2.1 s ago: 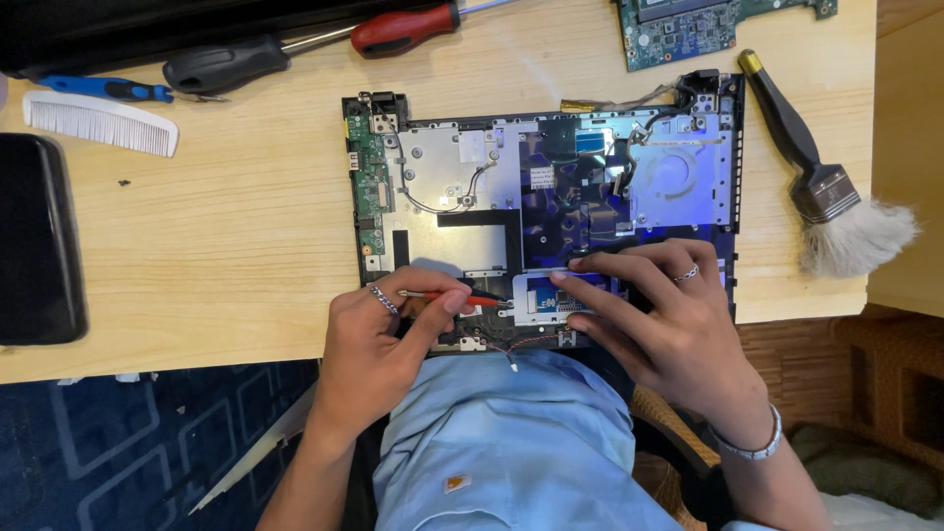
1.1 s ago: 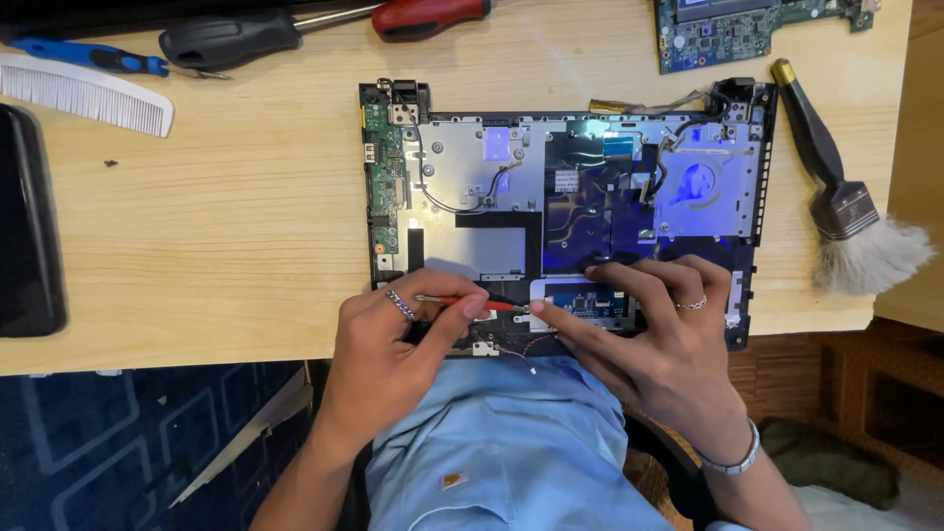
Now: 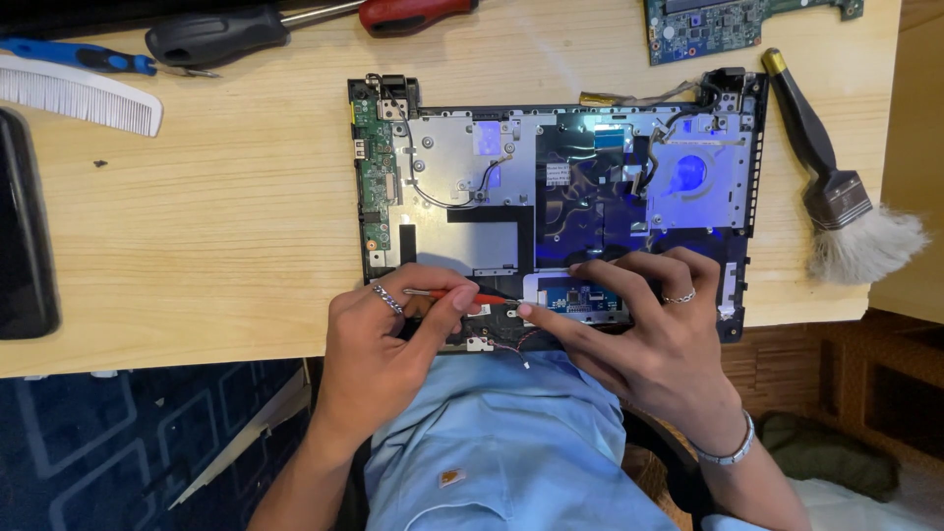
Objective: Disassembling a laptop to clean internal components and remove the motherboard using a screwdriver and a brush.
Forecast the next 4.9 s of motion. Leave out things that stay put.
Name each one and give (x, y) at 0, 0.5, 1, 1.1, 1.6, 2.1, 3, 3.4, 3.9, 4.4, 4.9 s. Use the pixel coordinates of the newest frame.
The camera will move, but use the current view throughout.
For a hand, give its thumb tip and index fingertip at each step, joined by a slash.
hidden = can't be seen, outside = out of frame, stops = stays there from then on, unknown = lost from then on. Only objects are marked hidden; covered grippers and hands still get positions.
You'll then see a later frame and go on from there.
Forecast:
small red precision screwdriver: (463, 296) (451, 306) (436, 317) (416, 338) (426, 320) hidden hidden hidden hidden hidden hidden
left hand: (467, 292)/(470, 295) (417, 320)/(426, 325) (459, 323)/(424, 317) (450, 357)/(429, 330) (427, 333)/(405, 307) (491, 300)/(498, 299) (557, 326)/(568, 304) (567, 369)/(579, 324) (552, 330)/(555, 317) (546, 340)/(552, 326) (555, 331)/(560, 310)
right hand: (561, 345)/(526, 305) (558, 342)/(528, 307) (556, 331)/(527, 308) (557, 332)/(527, 306) (559, 333)/(529, 308) (554, 332)/(524, 308) (547, 323)/(545, 271) (543, 293)/(573, 316) (528, 331)/(559, 306) (528, 346)/(541, 312) (537, 313)/(543, 300)

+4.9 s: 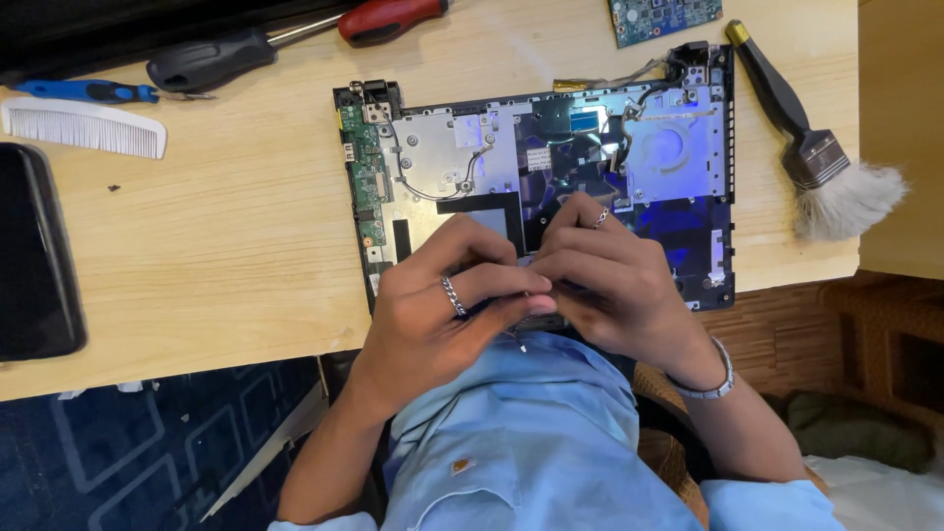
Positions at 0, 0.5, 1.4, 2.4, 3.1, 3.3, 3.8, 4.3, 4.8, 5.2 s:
small red precision screwdriver: hidden hidden hidden hidden (169, 277) (77, 261) (48, 223) (52, 221) (78, 229) (356, 285)
tiny dark screw: hidden hidden hidden hidden hidden hidden hidden (106, 187) (145, 184) (436, 262)
left hand: (544, 302)/(546, 281) (548, 314)/(553, 287) (548, 305)/(541, 290) (528, 316)/(553, 300) (120, 281)/(148, 273) (46, 269)/(54, 256) (21, 230)/(26, 211) (18, 232)/(25, 215) (35, 242)/(51, 227) (320, 293)/(336, 285)
right hand: (527, 288)/(534, 278) (530, 305)/(522, 299) (522, 288)/(537, 294) (527, 302)/(528, 292) (595, 288)/(592, 276) (601, 289)/(600, 278) (609, 280)/(602, 276) stops

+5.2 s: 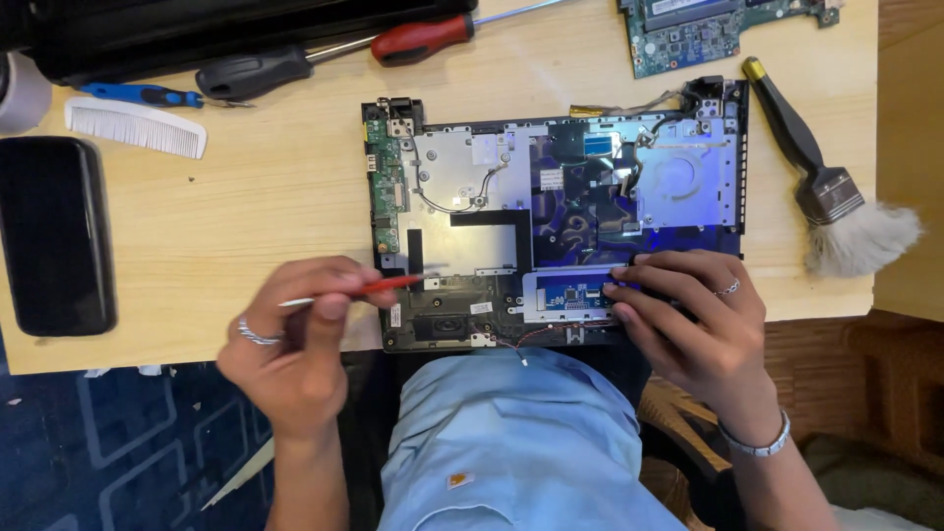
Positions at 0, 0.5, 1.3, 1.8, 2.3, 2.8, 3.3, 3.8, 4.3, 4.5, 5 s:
small red precision screwdriver: (369, 288) (472, 313) (478, 313) (478, 315) (480, 313) (483, 311) (482, 315) (487, 314) (490, 318) (491, 317) hidden
tiny dark screw: (445, 271) (519, 309) (520, 308) (520, 309) (519, 306) (521, 299) (522, 298) (523, 298) (523, 297) (523, 297) hidden
left hand: (334, 292)/(349, 286) (453, 314)/(467, 310) (460, 316)/(473, 312) (457, 317)/(470, 312) (461, 316)/(472, 310) (463, 318)/(472, 313) (463, 325)/(473, 320) (465, 331)/(473, 322) (470, 338)/(477, 329) (468, 336)/(479, 325) (500, 347)/(520, 332)

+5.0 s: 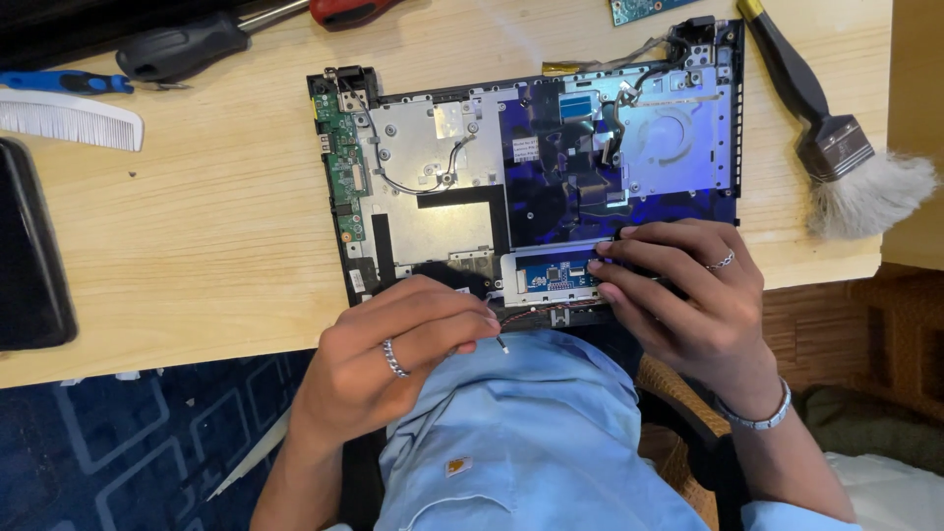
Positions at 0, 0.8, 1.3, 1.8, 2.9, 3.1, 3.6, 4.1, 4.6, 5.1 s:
small red precision screwdriver: hidden hidden hidden hidden hidden hidden (382, 303) (219, 260) (52, 234) (102, 232)
tiny dark screw: (131, 174) (131, 174) (131, 174) (131, 174) (131, 174) (131, 174) (131, 174) (131, 174) (131, 174) (174, 181)
left hand: (473, 343)/(495, 325) (501, 347)/(504, 319) (495, 316)/(521, 310) (488, 303)/(528, 306) (484, 308)/(502, 319) (487, 313)/(516, 333) (337, 313)/(377, 299) (162, 248)/(188, 253) (11, 258)/(22, 241) (62, 258)/(72, 236)
right hand: (602, 278)/(596, 268) (471, 301)/(522, 299) (481, 332)/(472, 307) (504, 331)/(480, 318) (500, 291)/(492, 312) (503, 303)/(500, 317) (600, 282)/(593, 242) (635, 277)/(623, 264) stops

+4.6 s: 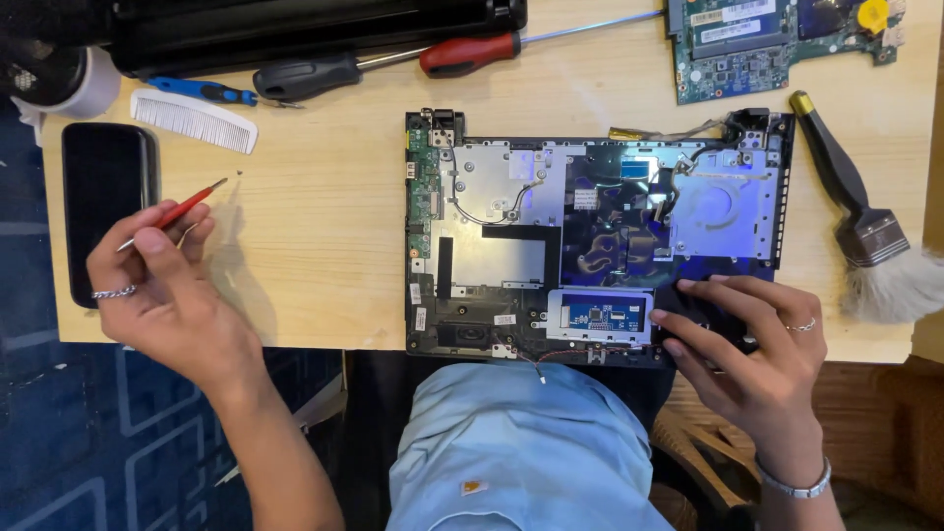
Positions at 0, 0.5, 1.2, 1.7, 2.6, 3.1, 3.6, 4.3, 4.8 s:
small red precision screwdriver: (177, 212) (221, 216) (661, 333) (652, 326) (563, 314) (561, 311) (653, 334) (651, 332) (642, 325)
tiny dark screw: (239, 173) (275, 182) (681, 325) (678, 319) hidden hidden hidden hidden hidden
left hand: (145, 228)/(151, 214) (190, 234)/(195, 217) (628, 352)/(646, 340) (620, 343)/(634, 332) (530, 334)/(538, 316) (528, 327)/(537, 313) (622, 354)/(634, 338) (619, 345)/(630, 333) (618, 334)/(625, 325)
right hand: (670, 331)/(659, 312) (668, 327)/(658, 311) (682, 334)/(675, 324) (684, 335)/(672, 326) (674, 338)/(662, 327) (671, 332)/(664, 324) (685, 342)/(668, 326) (689, 339)/(673, 325) (693, 342)/(676, 326)

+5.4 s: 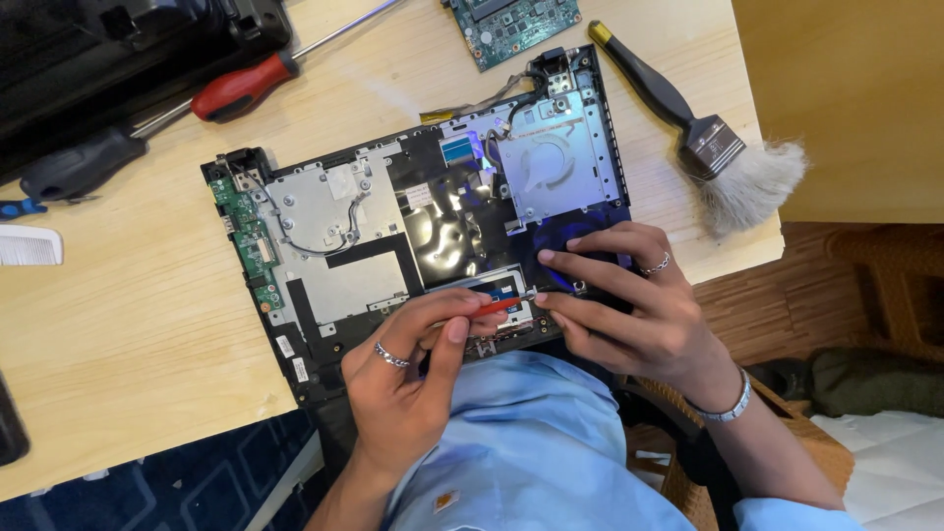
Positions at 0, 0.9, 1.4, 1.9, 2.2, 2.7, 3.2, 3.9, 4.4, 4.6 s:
small red precision screwdriver: (487, 308) (476, 312) (478, 310) (481, 303) (482, 305) (483, 304) (481, 307) (485, 308) (520, 312) hidden
left hand: (457, 321)/(473, 308) (438, 320)/(457, 310) (442, 320)/(460, 311) (453, 311)/(470, 302) (451, 315)/(469, 305) (451, 314)/(469, 305) (450, 315)/(468, 305) (454, 318)/(472, 308) (505, 350)/(516, 331) (524, 357)/(530, 332)

